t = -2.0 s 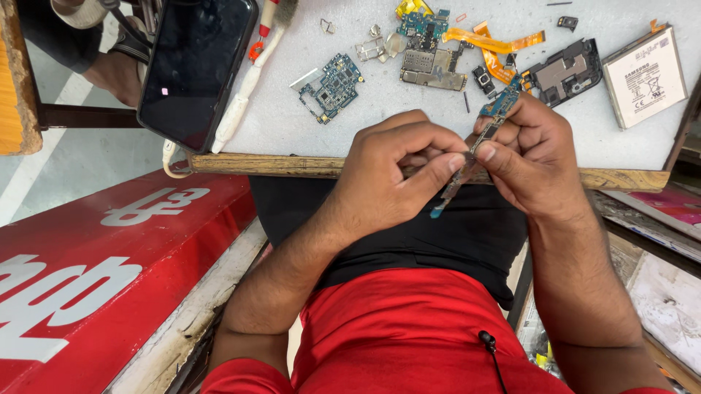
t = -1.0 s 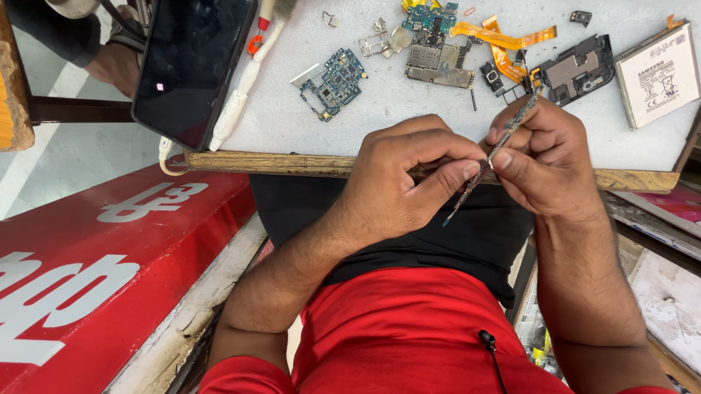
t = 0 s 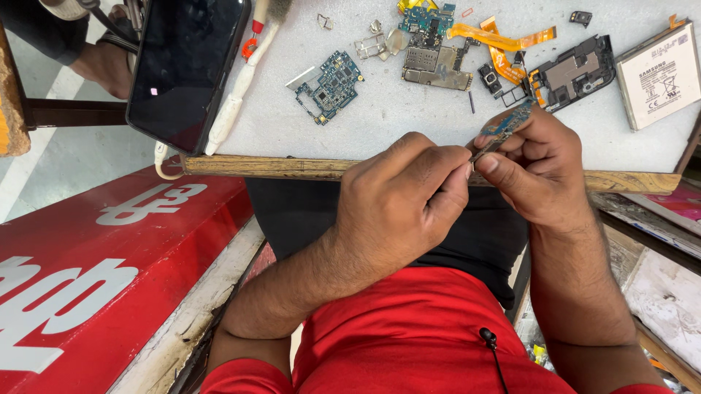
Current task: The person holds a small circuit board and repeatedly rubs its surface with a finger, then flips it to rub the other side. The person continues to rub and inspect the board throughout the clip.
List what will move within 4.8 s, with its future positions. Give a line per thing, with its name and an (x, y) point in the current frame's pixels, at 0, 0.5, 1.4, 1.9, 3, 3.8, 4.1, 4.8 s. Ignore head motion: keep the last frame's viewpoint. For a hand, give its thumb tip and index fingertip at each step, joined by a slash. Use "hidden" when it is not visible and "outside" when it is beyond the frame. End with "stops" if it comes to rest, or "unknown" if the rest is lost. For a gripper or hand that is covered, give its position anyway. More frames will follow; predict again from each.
long narrow blue circuit board: (490, 144) (486, 164) (487, 164) (498, 166) (502, 113) (437, 166) (443, 157) (502, 118)
left hand: (465, 170)/(462, 157) (466, 172)/(469, 161) (467, 176)/(469, 167) (439, 161)/(444, 151) (425, 161)/(451, 139) (395, 183)/(382, 176) (403, 164)/(423, 132) (478, 164)/(483, 139)
right hand: (487, 161)/(487, 145) (491, 167)/(491, 153) (493, 169)/(492, 150) (515, 170)/(497, 148) (527, 103)/(503, 80) (456, 167)/(475, 139) (452, 169)/(448, 150) (507, 145)/(518, 122)

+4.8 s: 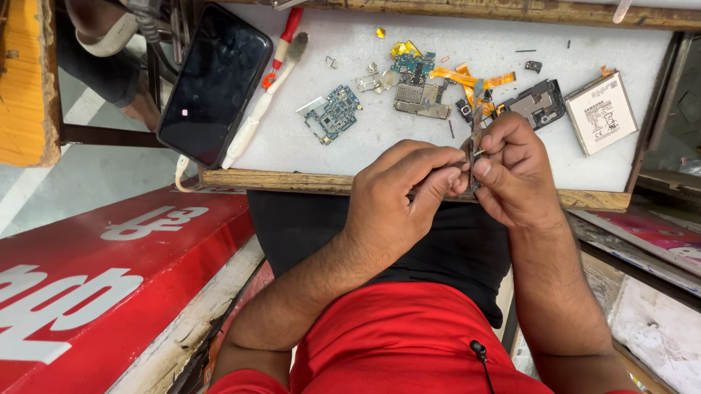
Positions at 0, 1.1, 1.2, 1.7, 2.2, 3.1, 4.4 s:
long narrow blue circuit board: (475, 140) (472, 146) (469, 143) (459, 147) (462, 144) (486, 134) (491, 130)
left hand: (456, 173)/(458, 152) (449, 170)/(450, 152) (445, 173)/(445, 152) (439, 171)/(442, 166) (441, 172)/(443, 170) (450, 173)/(444, 163) (458, 167)/(453, 159)
right hand: (480, 162)/(489, 144) (470, 167)/(489, 150) (465, 166)/(484, 138) (461, 167)/(469, 145) (464, 167)/(473, 150) (485, 161)/(496, 150) (477, 160)/(495, 162)

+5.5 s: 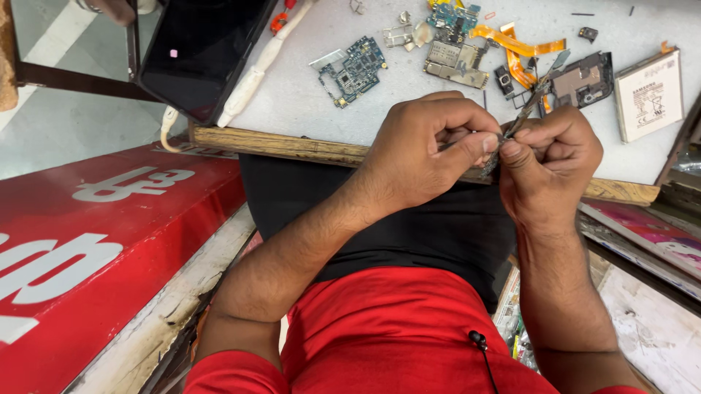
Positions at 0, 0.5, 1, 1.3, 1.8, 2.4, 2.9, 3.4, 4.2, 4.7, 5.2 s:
long narrow blue circuit board: (525, 111) (525, 109) (528, 97) (534, 97) (538, 92) (541, 92) (531, 112) (521, 122) (493, 96) (507, 98) (486, 96)
thin metal blade tool: hidden hidden (471, 116) (472, 135) (474, 167) (468, 156) (464, 147) hidden hidden (475, 141) (429, 108)
left hand: (495, 142)/(496, 137) (493, 141)/(491, 140) (474, 124)/(465, 120) (485, 140)/(482, 134) (502, 148)/(505, 125) (497, 152)/(501, 124) (495, 149)/(501, 139) (493, 160)/(503, 139) (470, 146)/(470, 131) (472, 152)/(465, 138) (438, 122)/(432, 93)
right hand: (509, 143)/(528, 144) (506, 141)/(526, 140) (527, 135)/(536, 121) (523, 131)/(535, 123) (525, 128)/(538, 125) (513, 135)/(532, 137) (513, 142)/(530, 141) (507, 142)/(526, 141) (474, 143)/(487, 127) (487, 143)/(506, 137) (476, 142)/(511, 112)

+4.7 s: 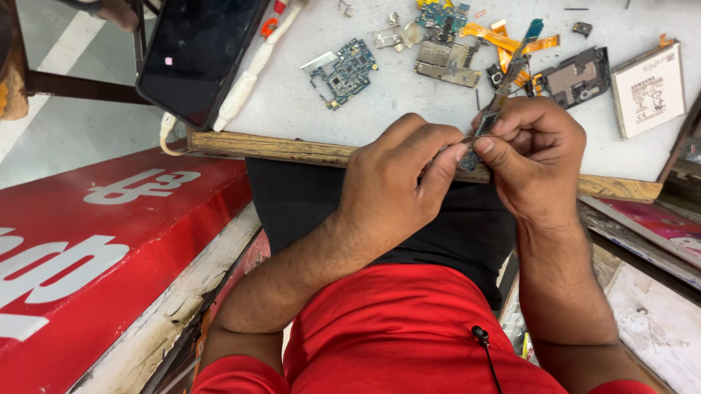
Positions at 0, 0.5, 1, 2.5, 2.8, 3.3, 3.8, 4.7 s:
long narrow blue circuit board: (499, 96) (478, 95) (472, 98) (499, 95) (494, 98) (473, 110) (461, 118) (452, 120)
thin metal blade tool: (464, 141) (420, 108) hidden (416, 105) (415, 112) hidden hidden hidden
left hand: (461, 152)/(454, 138) (429, 122)/(422, 94) (460, 132)/(467, 120) (426, 130)/(420, 109) (407, 125)/(402, 108) (455, 132)/(452, 122) (440, 140)/(437, 134) (438, 134)/(437, 127)
right hand: (481, 142)/(499, 136) (469, 141)/(504, 111) (463, 143)/(496, 101) (494, 140)/(505, 98) (484, 144)/(500, 107) (463, 145)/(483, 114) (454, 145)/(474, 119) (452, 142)/(467, 119)

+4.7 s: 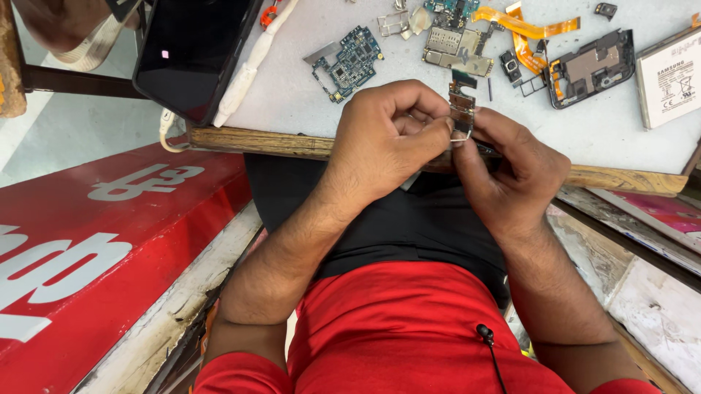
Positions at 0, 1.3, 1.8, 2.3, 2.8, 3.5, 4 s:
long narrow blue circuit board: (462, 112) (478, 101) (491, 123) (522, 126) (512, 131) (510, 116) (515, 115)
thin metal blade tool: hidden hidden (421, 107) (421, 109) (449, 127) (447, 114) (493, 134)
left hand: (448, 127)/(447, 119) (444, 126)/(430, 139) (437, 137)/(425, 123) (421, 124)/(414, 105) (440, 140)/(451, 106) (443, 116)/(458, 89) (474, 155)/(495, 123)
right hand: (462, 135)/(479, 110) (479, 136)/(491, 102) (504, 134)/(558, 89) (561, 118)/(548, 101) (538, 119)/(555, 85) (518, 128)/(528, 87) (533, 119)/(542, 120)

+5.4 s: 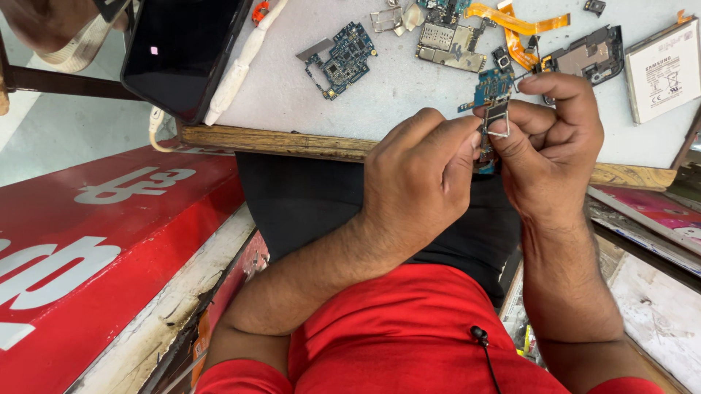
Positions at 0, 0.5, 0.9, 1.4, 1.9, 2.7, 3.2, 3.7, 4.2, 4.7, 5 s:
long narrow blue circuit board: (493, 114) (502, 111) (505, 111) (528, 100) (527, 92) (522, 98) (528, 94) (537, 103) (544, 109) (541, 117) (539, 114)
thin metal blade tool: hidden hidden hidden (480, 128) (471, 144) (492, 113) (479, 134) (466, 156) stops
left hand: (471, 138)/(474, 120) (479, 131)/(486, 124) (485, 131)/(488, 132) (496, 134)/(493, 116) (498, 131)/(501, 104) (487, 123)/(496, 113) (491, 126)/(496, 105) (492, 140)/(500, 119) (507, 139)/(512, 120) (503, 146)/(512, 125) (500, 140)/(502, 124)
right hand: (503, 123)/(527, 99) (509, 119)/(522, 90) (513, 120)/(527, 89) (536, 110)/(533, 82) (537, 102)/(538, 95) (522, 106)/(534, 99) (524, 107)/(535, 86) (534, 116)/(541, 97) (537, 123)/(546, 107) (537, 131)/(542, 114) (530, 132)/(540, 115)

